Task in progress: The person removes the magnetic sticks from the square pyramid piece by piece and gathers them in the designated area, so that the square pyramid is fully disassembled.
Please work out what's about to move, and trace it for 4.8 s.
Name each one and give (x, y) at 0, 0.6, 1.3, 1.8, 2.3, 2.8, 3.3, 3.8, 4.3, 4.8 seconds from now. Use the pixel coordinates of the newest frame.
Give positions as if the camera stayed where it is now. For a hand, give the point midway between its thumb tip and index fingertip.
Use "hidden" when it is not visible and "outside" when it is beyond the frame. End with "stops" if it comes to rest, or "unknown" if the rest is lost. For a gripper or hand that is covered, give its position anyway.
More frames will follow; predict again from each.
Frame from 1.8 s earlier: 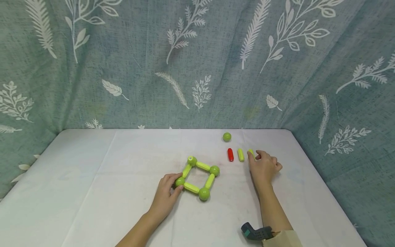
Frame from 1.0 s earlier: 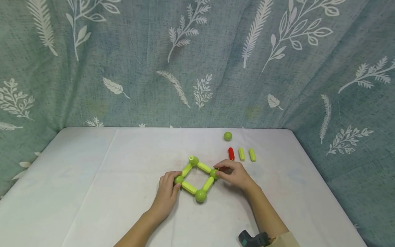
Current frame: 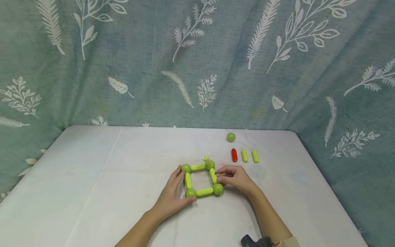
lime green magnetic stick: (207, 161) (212, 166) (214, 168) (215, 168) (229, 157) (250, 148) (263, 152) (267, 155) stops
green magnetic ball: (210, 165) (215, 171) (216, 177) stops
green magnetic ball: (218, 189) (216, 198) (213, 205) stops
green magnetic ball: (186, 169) (191, 168) stops
lime green magnetic stick: (213, 176) (217, 183) (216, 190) stops
lime green magnetic stick: (205, 191) (202, 196) (199, 200) stops
lime green magnetic stick: (198, 167) (204, 170) (205, 174) stops
right hand: (209, 176) (210, 167) (206, 173) (207, 171) (218, 160) (240, 151) (255, 155) (260, 157) stops

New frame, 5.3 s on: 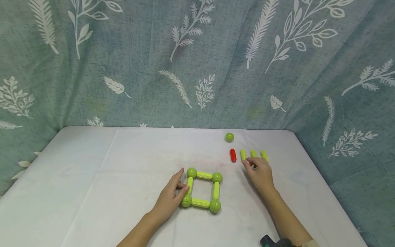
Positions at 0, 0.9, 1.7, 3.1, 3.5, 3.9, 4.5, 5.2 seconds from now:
green magnetic ball: (217, 178) (213, 184) (209, 189) (233, 151) (243, 138) stops
green magnetic ball: (215, 206) (223, 214) (218, 219) (218, 212) stops
green magnetic ball: (191, 173) (187, 189) (182, 195) (180, 193) (180, 194) (180, 194) (180, 194) hidden
green magnetic ball: (186, 201) (192, 223) (188, 230) (189, 226) stops
lime green magnetic stick: (216, 191) (218, 199) (214, 205) (211, 198) stops
lime green magnetic stick: (201, 203) (208, 218) (204, 223) (204, 219) stops
lime green magnetic stick: (204, 176) (200, 187) (195, 192) stops
lime green magnetic stick: (189, 185) (190, 206) (185, 213) (185, 211) stops
left hand: (179, 177) (185, 186) (188, 192) (185, 188) (185, 188) (185, 188) (185, 188) (189, 193)
right hand: (236, 161) (203, 183) (196, 190) (223, 150) (233, 137) (233, 133) (233, 135) (225, 142)

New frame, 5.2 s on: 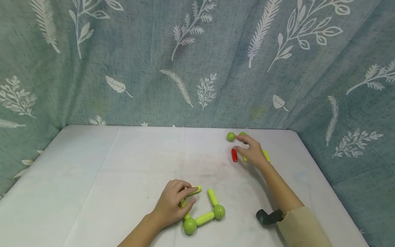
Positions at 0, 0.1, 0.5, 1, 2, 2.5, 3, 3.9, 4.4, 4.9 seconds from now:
green magnetic ball: (218, 212) (218, 212) (219, 212) (217, 207) (212, 203) (211, 200) (212, 200) (211, 192) stops
green magnetic ball: hidden hidden hidden (183, 183) (197, 167) (193, 166) (193, 166) (182, 169) stops
green magnetic ball: (189, 226) (190, 226) (190, 223) (188, 213) (185, 190) (185, 192) (185, 192) (184, 195) stops
lime green magnetic stick: (212, 197) (212, 197) (212, 197) (215, 196) (223, 195) (234, 180) (239, 178) (237, 174) stops
lime green magnetic stick: (205, 218) (205, 218) (205, 219) (203, 211) (198, 197) (198, 195) stops
lime green magnetic stick: (195, 190) (195, 190) (194, 190) (196, 183) (208, 174) (205, 172) (205, 171) (195, 169) stops
lime green magnetic stick: (185, 209) (185, 210) (186, 214) (188, 201) (192, 178) (190, 177) (190, 176) (183, 177) stops
left hand: (190, 193) (194, 202) (193, 220) (191, 213) (189, 195) stops
right hand: (227, 142) (223, 146) (206, 176) (206, 195) (209, 196) (224, 173) (226, 177) (214, 178) (197, 194) (200, 194)

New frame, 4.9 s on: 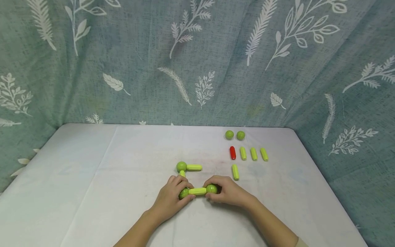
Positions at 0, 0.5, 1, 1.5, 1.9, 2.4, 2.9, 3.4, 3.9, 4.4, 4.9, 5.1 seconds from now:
green magnetic ball: (212, 189) (224, 168) (250, 137) (254, 134) (251, 134) stops
green magnetic ball: (184, 193) (183, 193) (183, 193) (184, 193) (185, 193) (185, 193) (190, 191) (193, 192) (195, 194) (196, 195) stops
lime green magnetic stick: (197, 191) (196, 190) (197, 190) (197, 191) (197, 191) (199, 191) (203, 188) (206, 187) (206, 187) (209, 191) (213, 191) (212, 184)
lime green magnetic stick: (183, 174) (181, 174) (181, 174) (181, 174) (181, 174) (181, 174) (185, 177) (186, 176) (188, 185) (188, 183) (190, 185) (190, 186)
right hand: (199, 192) (213, 167) (241, 134) (247, 131) (244, 133) (248, 132) (245, 137) (228, 152) (202, 181) (194, 195) (197, 194) (201, 185)

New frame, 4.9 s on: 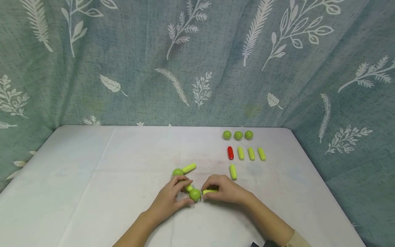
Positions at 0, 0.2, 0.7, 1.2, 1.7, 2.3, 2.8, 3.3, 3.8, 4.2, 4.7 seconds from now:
green magnetic ball: (178, 174) (177, 175) (177, 176) (181, 175) (185, 173) (186, 173) (187, 173) (186, 173) (187, 173) (187, 176) (187, 176)
green magnetic ball: (195, 195) (196, 195) (196, 198) (190, 202) (189, 201) (188, 201) (187, 200) (187, 200) (187, 200) (181, 201) (182, 205)
lime green magnetic stick: (210, 191) (210, 184) (234, 175) (245, 170) stops
lime green magnetic stick: (189, 168) (188, 169) (188, 171) (194, 173) (198, 174) (199, 174) (200, 174) (199, 174) (200, 174) (200, 179) (200, 179)
left hand: (186, 192) (184, 190) (187, 195) (187, 201) (186, 200) (185, 200) (185, 198) (184, 199) (184, 199) (182, 198) (181, 186)
right hand: (195, 194) (199, 185) (223, 170) (234, 164) (233, 167) (233, 170) (237, 170) (235, 169) (235, 171) (227, 167) (208, 174)

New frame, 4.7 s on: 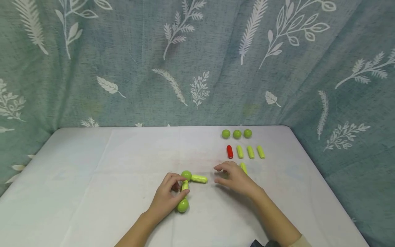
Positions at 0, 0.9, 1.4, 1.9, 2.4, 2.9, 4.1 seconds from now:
green magnetic ball: (186, 176) (186, 178) (187, 183) (187, 184) (185, 185) (185, 185) (185, 188)
green magnetic ball: (183, 205) (184, 209) (188, 214) (191, 215) (202, 209) (209, 203) (212, 196)
lime green magnetic stick: (199, 178) (198, 180) (200, 183) (200, 184) (205, 177) (231, 170) (254, 168)
lime green magnetic stick: (185, 188) (185, 193) (188, 197) (189, 198) (193, 196) (197, 195) (199, 192)
left hand: (181, 186) (180, 177) (181, 180) (182, 181) (181, 182) (183, 185) (182, 188)
right hand: (207, 174) (221, 169) (196, 180) (186, 185) (193, 172) (220, 170) (246, 165)

